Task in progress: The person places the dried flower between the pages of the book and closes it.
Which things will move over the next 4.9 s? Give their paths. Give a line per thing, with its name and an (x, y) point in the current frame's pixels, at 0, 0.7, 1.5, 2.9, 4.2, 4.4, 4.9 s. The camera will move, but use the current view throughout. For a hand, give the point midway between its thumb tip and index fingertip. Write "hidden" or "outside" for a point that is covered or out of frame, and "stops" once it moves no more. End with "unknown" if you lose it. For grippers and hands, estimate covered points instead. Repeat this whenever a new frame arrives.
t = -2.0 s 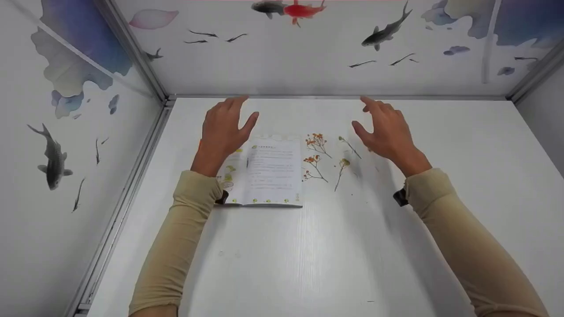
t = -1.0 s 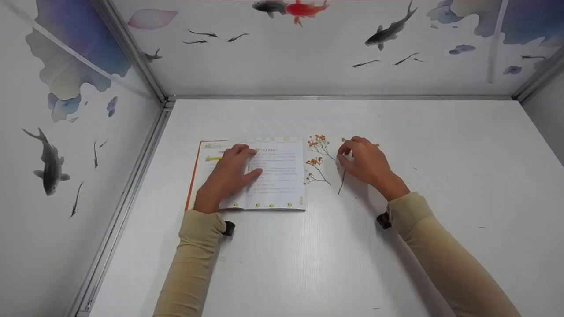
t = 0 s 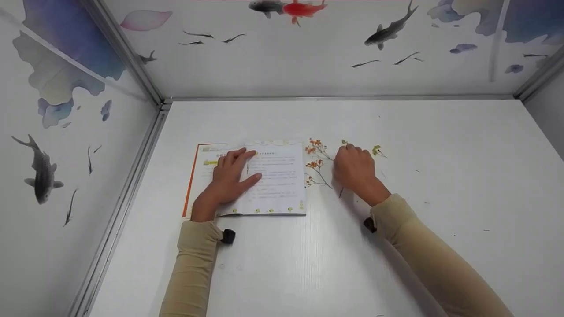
orange dried flower sprig: (318, 149) (315, 144) (276, 157) (271, 160) stops
left hand: (262, 164) (262, 166) (263, 167) (263, 167) (306, 199) (305, 198) (304, 186)
right hand: (346, 162) (338, 159) (298, 173) (303, 161) (304, 161) (303, 161) (307, 155)

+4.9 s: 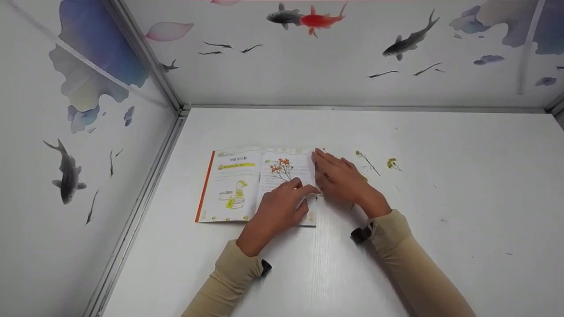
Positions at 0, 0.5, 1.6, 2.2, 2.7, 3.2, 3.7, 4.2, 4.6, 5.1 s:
left hand: (315, 198) (307, 188) (225, 176) (228, 190) (263, 170) (277, 172) stops

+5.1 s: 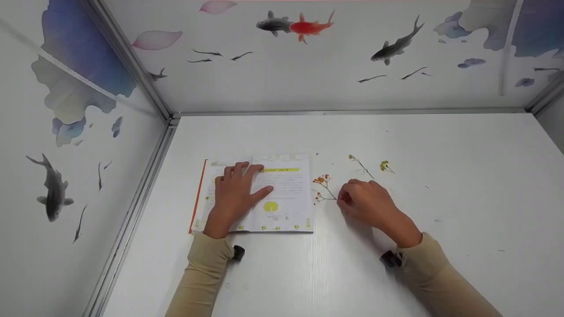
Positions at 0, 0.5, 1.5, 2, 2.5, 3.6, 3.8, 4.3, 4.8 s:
orange dried flower sprig: (323, 188) (322, 192) (306, 178) (283, 177) stops
left hand: (272, 178) (272, 178) (272, 178) (272, 178) (272, 179) (314, 218) (313, 218) (307, 209) (310, 201)
right hand: (346, 202) (352, 197) (335, 186) (309, 183) (304, 186) (310, 171) (309, 171) (309, 172) (315, 166)

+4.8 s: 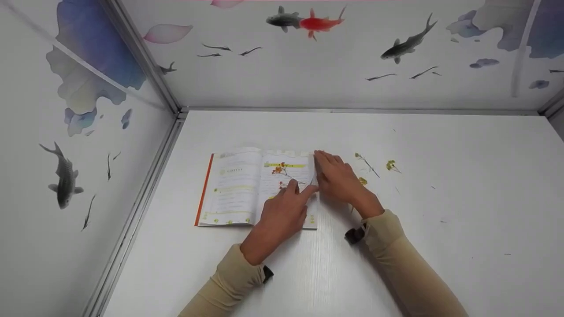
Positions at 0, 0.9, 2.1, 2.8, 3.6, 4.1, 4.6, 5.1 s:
orange dried flower sprig: (285, 176) (270, 173) hidden hidden hidden hidden hidden hidden
left hand: (315, 198) (299, 191) (218, 185) (238, 176) (278, 177) stops
right hand: (321, 163) (316, 168) (316, 169) (315, 168) (315, 169) (319, 172) (370, 174) (385, 179)

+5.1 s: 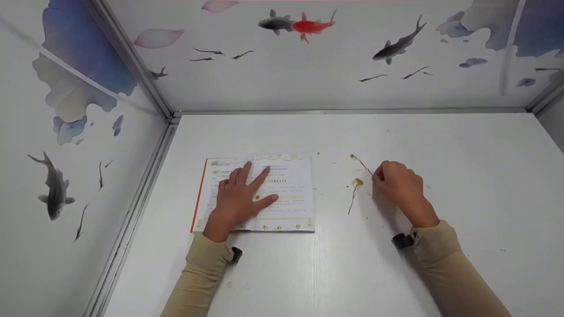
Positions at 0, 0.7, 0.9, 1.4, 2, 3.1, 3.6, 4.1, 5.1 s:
thin-stemmed small yellow dried flower: (362, 164) (358, 166) (360, 164) (360, 162) (338, 164) (287, 173) (280, 177) stops
left hand: (276, 183) (276, 183) (275, 183) (275, 183) (276, 182) (275, 183) (273, 181) (271, 181) (307, 214)
right hand: (380, 179) (381, 179) (382, 179) (381, 179) (360, 181) (309, 188) (302, 191) (307, 180) (311, 170)

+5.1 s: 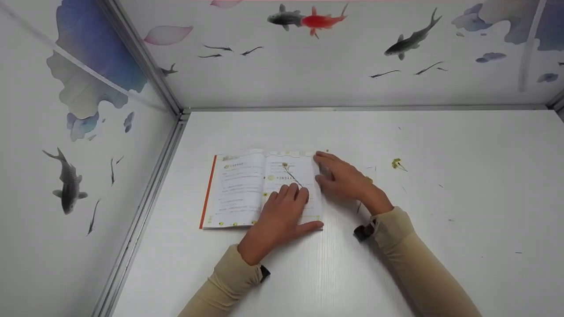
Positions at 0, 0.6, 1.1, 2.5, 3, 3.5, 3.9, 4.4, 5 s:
left hand: (316, 212) (320, 199) (309, 195) (230, 186) (229, 194) (245, 186) (275, 177) (281, 180) unknown

